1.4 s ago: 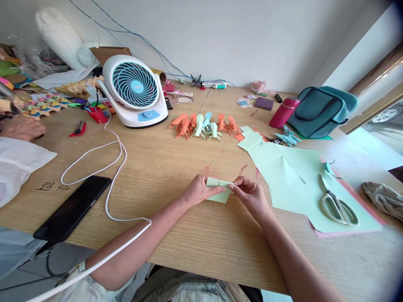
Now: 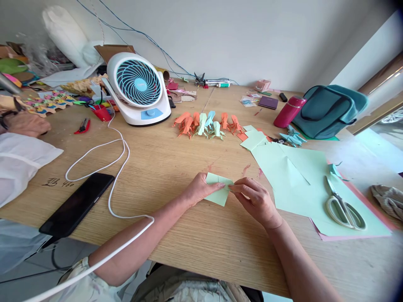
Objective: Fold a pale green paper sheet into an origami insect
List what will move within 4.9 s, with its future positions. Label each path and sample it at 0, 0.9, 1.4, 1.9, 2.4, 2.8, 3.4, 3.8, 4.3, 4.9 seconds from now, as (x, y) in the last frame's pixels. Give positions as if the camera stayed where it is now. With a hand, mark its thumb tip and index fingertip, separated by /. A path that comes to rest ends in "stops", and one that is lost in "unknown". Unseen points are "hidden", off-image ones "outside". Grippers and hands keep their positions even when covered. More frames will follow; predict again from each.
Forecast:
left hand: (229, 186)/(225, 186) (227, 186)/(218, 193) (227, 190)/(222, 190) (229, 188)/(222, 191) (229, 189)/(223, 191) (226, 184)/(222, 192) (229, 188)/(223, 192) (230, 188)/(222, 192) (228, 181)/(222, 194) (228, 192)/(223, 195)
right hand: (237, 190)/(228, 190) (234, 184)/(236, 186) (235, 183)/(237, 183) (235, 183)/(236, 179) (234, 183)/(236, 178) (235, 183)/(236, 178) (236, 184)/(236, 178) (236, 183)/(236, 178) (237, 183)/(237, 177) (233, 189)/(231, 181)

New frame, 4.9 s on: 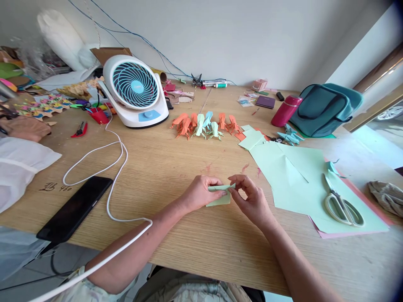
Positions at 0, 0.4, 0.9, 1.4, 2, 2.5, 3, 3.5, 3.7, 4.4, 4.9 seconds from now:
small pale green folded paper: (221, 193) (221, 191) (220, 191) (221, 193) (223, 194) (222, 200) stops
left hand: (226, 192)/(222, 196) (227, 190)/(222, 193) (225, 192)/(221, 194) (228, 189)/(220, 193) (229, 191)/(223, 193) (227, 187)/(226, 187) (225, 183)/(223, 185) (225, 188)/(223, 190) (229, 192)/(224, 193) stops
right hand: (231, 189)/(230, 181) (228, 188)/(231, 186) (228, 188)/(235, 191) (231, 186)/(231, 188) (228, 187)/(231, 191) (222, 192)/(230, 197) (223, 190)/(228, 195) (230, 184)/(231, 186) (231, 184)/(233, 187) (229, 186)/(232, 188) (228, 188)/(233, 192)

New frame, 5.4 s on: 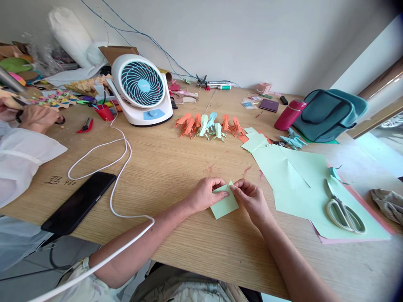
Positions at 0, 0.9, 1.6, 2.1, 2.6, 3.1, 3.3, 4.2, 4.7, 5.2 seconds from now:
small pale green folded paper: (224, 199) (226, 196) (226, 197) (227, 198) (229, 192) (228, 190) (228, 191) (230, 194) (229, 199) (231, 211)
left hand: (230, 194)/(227, 195) (229, 193)/(222, 196) (231, 194)/(220, 197) (230, 195)/(222, 197) (234, 192)/(225, 196) (234, 191)/(222, 196) (234, 192)/(221, 197) (227, 181)/(231, 181) (232, 192)/(237, 191) (235, 200)/(237, 196)
right hand: (231, 185)/(234, 192) (232, 186)/(237, 194) (229, 191)/(235, 195) (236, 183)/(239, 198) (233, 187)/(236, 192) (232, 187)/(236, 193) (231, 188)/(235, 193) (230, 191)/(233, 196) (230, 196)/(229, 204) (232, 205)/(226, 204)

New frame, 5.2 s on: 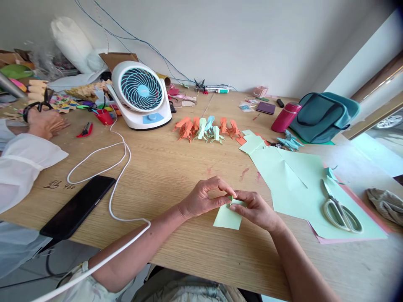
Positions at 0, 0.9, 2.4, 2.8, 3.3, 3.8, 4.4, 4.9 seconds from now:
small pale green folded paper: (229, 212) (235, 220) (235, 211) (234, 209) (237, 212) (232, 207) stops
left hand: (233, 201)/(234, 197) (235, 209)/(231, 204) (232, 200)/(233, 197) (230, 199)/(233, 198) (231, 201)/(232, 200) (232, 197)/(230, 194) (228, 195)/(219, 197) (229, 199)/(224, 200)
right hand: (229, 207)/(224, 206) (232, 213)/(226, 211) (235, 197)/(228, 198) (234, 196)/(226, 195) (235, 198)/(228, 198) (231, 194)/(225, 191) (229, 196)/(228, 190) (229, 197)/(227, 190)

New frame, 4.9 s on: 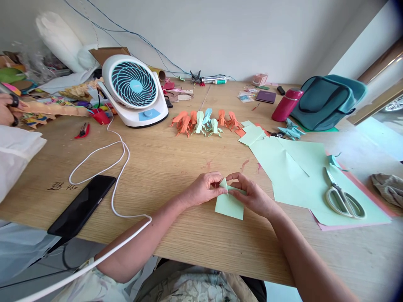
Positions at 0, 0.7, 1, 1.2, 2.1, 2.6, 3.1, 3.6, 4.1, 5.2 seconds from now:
small pale green folded paper: (230, 201) (226, 197) (227, 192) (228, 191) (228, 189) (227, 188) (226, 189) (228, 190) (229, 190) (229, 194)
left hand: (228, 191)/(224, 193) (223, 189)/(224, 183) (226, 189)/(232, 176) (227, 189)/(232, 177) (231, 188)/(226, 189) (232, 187)/(231, 189) (233, 189)/(231, 189) (232, 188)/(228, 190) (233, 188)/(226, 189) (233, 190)/(225, 191)
right hand: (229, 190)/(227, 183) (226, 191)/(227, 184) (225, 192)/(226, 196) (226, 192)/(227, 196) (227, 191)/(228, 196) (228, 189)/(227, 194) (228, 190)/(228, 195) (227, 190)/(228, 195) (228, 190)/(230, 197) (228, 191)/(239, 200)

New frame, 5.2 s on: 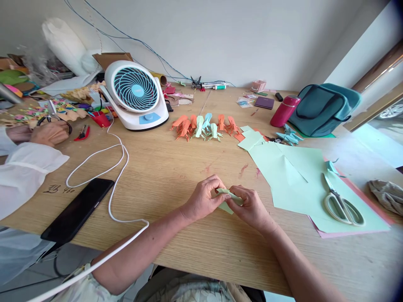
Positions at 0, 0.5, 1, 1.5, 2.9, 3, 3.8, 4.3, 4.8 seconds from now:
small pale green folded paper: (228, 199) (227, 199) (226, 201) (228, 196) (226, 191) (226, 192) (225, 191) (227, 198) (229, 206)
left hand: (232, 195)/(224, 196) (231, 194)/(223, 196) (231, 192)/(225, 196) (230, 188)/(222, 192) (229, 187)/(222, 191) (229, 188)/(223, 191) (231, 191)/(222, 195) (235, 197)/(224, 203) (231, 203)/(227, 205)
right hand: (228, 197)/(238, 206) (226, 197)/(236, 205) (226, 200)/(234, 206) (226, 194)/(238, 202) (227, 189)/(231, 195) (227, 189)/(232, 195) (231, 187)/(234, 192) (227, 193)/(233, 199) (230, 189)/(234, 198)

